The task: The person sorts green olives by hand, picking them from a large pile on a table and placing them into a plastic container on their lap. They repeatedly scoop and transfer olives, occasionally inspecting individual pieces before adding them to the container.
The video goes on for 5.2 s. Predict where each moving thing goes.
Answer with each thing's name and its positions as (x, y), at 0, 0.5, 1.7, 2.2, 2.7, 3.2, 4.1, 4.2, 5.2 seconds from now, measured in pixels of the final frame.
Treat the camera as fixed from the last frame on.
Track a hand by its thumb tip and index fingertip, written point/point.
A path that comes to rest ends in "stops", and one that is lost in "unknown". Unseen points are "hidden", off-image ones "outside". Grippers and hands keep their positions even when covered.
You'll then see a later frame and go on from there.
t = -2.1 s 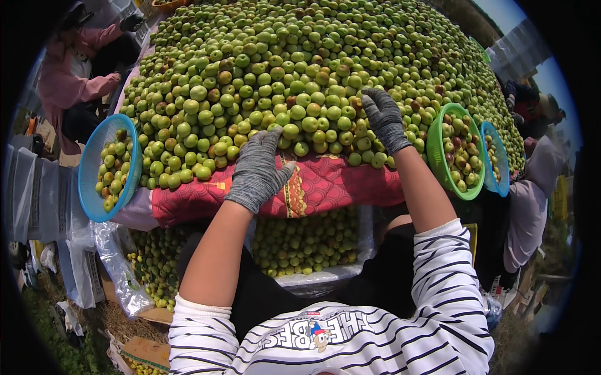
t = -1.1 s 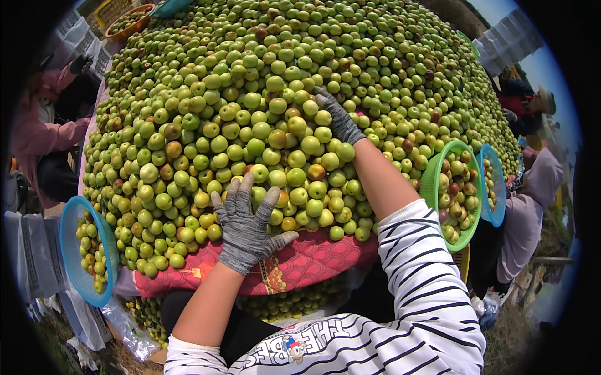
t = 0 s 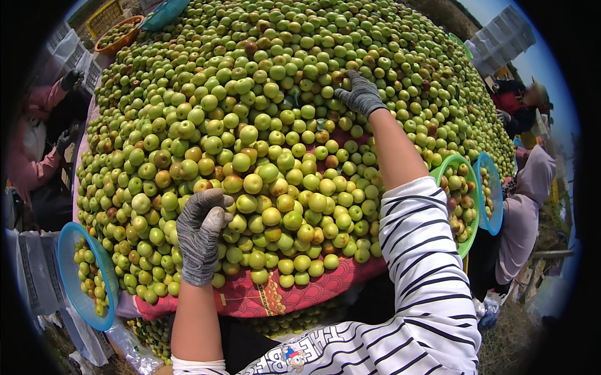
yellow-green olive: hidden hidden (239, 231) (237, 232) (240, 241) (265, 301) (285, 371) (287, 373) hidden
reddish olive: hidden hidden hidden hidden (384, 83) (304, 292) (285, 360) (285, 362) hidden
small yellow olive: hidden hidden hidden hidden hidden hidden (314, 357) (316, 353) (323, 347)
left hand: (220, 212)/(218, 193) (236, 211)/(255, 189) (235, 217)/(241, 206) (231, 220)/(242, 208) (238, 224)/(250, 205) (263, 315)/(255, 287) (266, 359)/(292, 347) (264, 361)/(291, 348) (93, 313)/(97, 300)
right hand: (338, 94)/(347, 73) (273, 150)/(284, 128) (366, 102)/(368, 86) (417, 85)/(431, 87) (381, 93)/(385, 90) (300, 301)/(288, 270) (316, 359)/(306, 338) (318, 356)/(308, 336) (310, 351)/(312, 344)

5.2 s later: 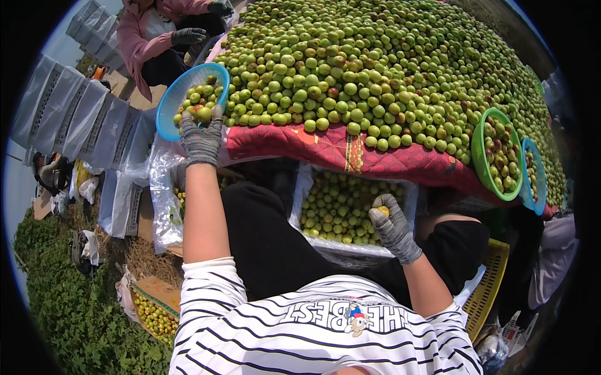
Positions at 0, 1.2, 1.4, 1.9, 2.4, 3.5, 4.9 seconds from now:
few green olives: hidden (347, 136) (332, 124) hidden hidden hidden hidden
left hand: (192, 109)/(201, 107) (356, 126)/(360, 122) (318, 101)/(336, 105) (304, 104)/(300, 95) (388, 159)/(372, 111) (392, 150)/(375, 105) (345, 118)/(334, 92)
right hand: (370, 211)/(373, 208) (376, 160)/(375, 153) (373, 159)/(372, 151) (395, 156)/(413, 130) (394, 153)/(406, 117) (393, 106)/(391, 106) (350, 89)/(359, 69)

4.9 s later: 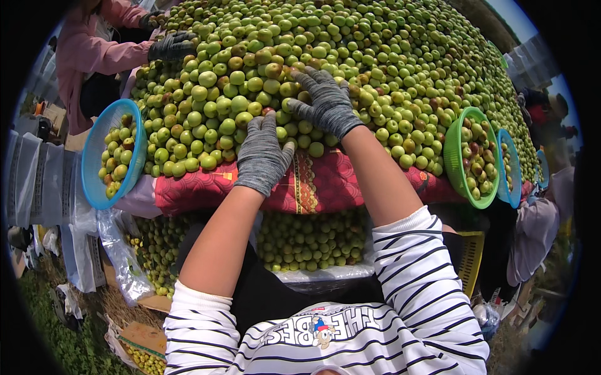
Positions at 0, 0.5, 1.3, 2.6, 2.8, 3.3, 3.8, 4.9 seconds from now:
handful of yellowish olives: hidden hidden hidden (261, 167) (269, 162) (269, 147) (282, 136) (117, 161)
left hand: (289, 143)/(270, 111) (309, 151)/(306, 137) (293, 130)/(295, 120) (262, 141)/(273, 133) (269, 146)/(281, 128) (266, 134)/(271, 115) (279, 123)/(284, 108) (95, 167)/(106, 147)
right hand: (291, 103)/(300, 74) (323, 141)/(328, 127) (359, 92)/(363, 78) (331, 145)/(336, 131) (303, 137)/(304, 126) (372, 111)/(372, 99) (398, 104)/(394, 97) (137, 158)/(142, 128)

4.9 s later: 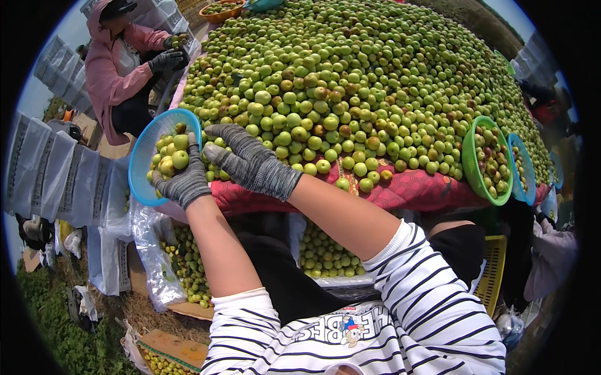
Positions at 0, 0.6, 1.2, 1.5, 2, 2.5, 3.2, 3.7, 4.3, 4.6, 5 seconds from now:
large handful of green olives: hidden hidden (373, 154) (372, 150) (371, 203) (356, 236) hidden hidden hidden hidden hidden
handful of green and brownish olives: hidden hidden hidden hidden hidden hidden hidden (336, 144) (342, 141) (344, 142) (350, 156)
left hand: (152, 163)/(162, 148) (364, 212)/(339, 161) (376, 182)/(356, 132) (379, 179)/(361, 130) (374, 235)/(368, 179) (356, 265)/(355, 214) (321, 188)/(287, 151) (346, 165)/(313, 124) (352, 161)/(325, 124) (354, 164)/(334, 123) (357, 180)/(342, 136)
right hand: (211, 153)/(213, 130) (396, 159)/(403, 152) (392, 141)/(386, 135) (384, 142)/(373, 129) (389, 195)/(379, 177) (376, 227)/(365, 215) (359, 143)/(363, 136) (355, 141)/(361, 127) (358, 124)/(351, 119) (361, 126)/(352, 123) (363, 138)/(354, 134)

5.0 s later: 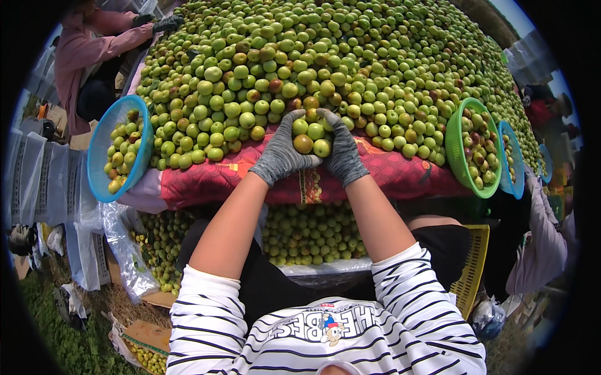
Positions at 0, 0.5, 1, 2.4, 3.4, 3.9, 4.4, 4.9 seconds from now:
handful of green and brownish olives: (312, 135) (331, 205) hidden hidden hidden hidden hidden hidden
few yellow-brown olives: hidden hidden hidden hidden (263, 96) (257, 93) (245, 92) hidden
left hand: (320, 163)/(304, 113) (328, 231)/(330, 178) (324, 218)/(320, 203) (289, 115)/(289, 94) (268, 76)/(269, 79) (249, 74)/(259, 76) (231, 68)/(246, 77) (297, 114)/(296, 108)
right hand: (328, 115)/(318, 110) (357, 187)/(341, 183) (327, 221)/(325, 218) (332, 92)/(333, 79) (278, 60)/(284, 55) (273, 54)/(284, 59) (280, 30)/(276, 21) (213, 67)/(218, 72)

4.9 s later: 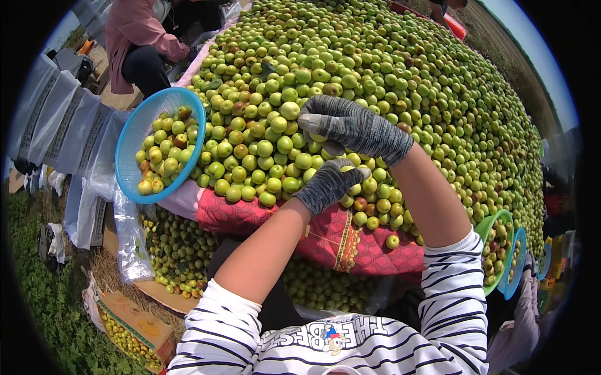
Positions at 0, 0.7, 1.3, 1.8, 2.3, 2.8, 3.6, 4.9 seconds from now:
handful of yellow and brown olives: hidden hidden hidden (323, 163) (324, 170) (323, 205) hidden hidden
left hand: (357, 184)/(357, 175) (364, 223)/(359, 213) (317, 187)/(311, 152) (331, 157)/(329, 136) (312, 154)/(341, 135) (310, 179)/(339, 166) (195, 143)/(185, 133) (374, 175)/(377, 164)
right hand: (308, 124)/(304, 121) (296, 125)/(279, 103) (403, 186)/(404, 178) (413, 180)/(413, 178) (407, 220)/(411, 200) (408, 209)/(375, 192) (310, 165)/(301, 148) (398, 221)/(409, 214)

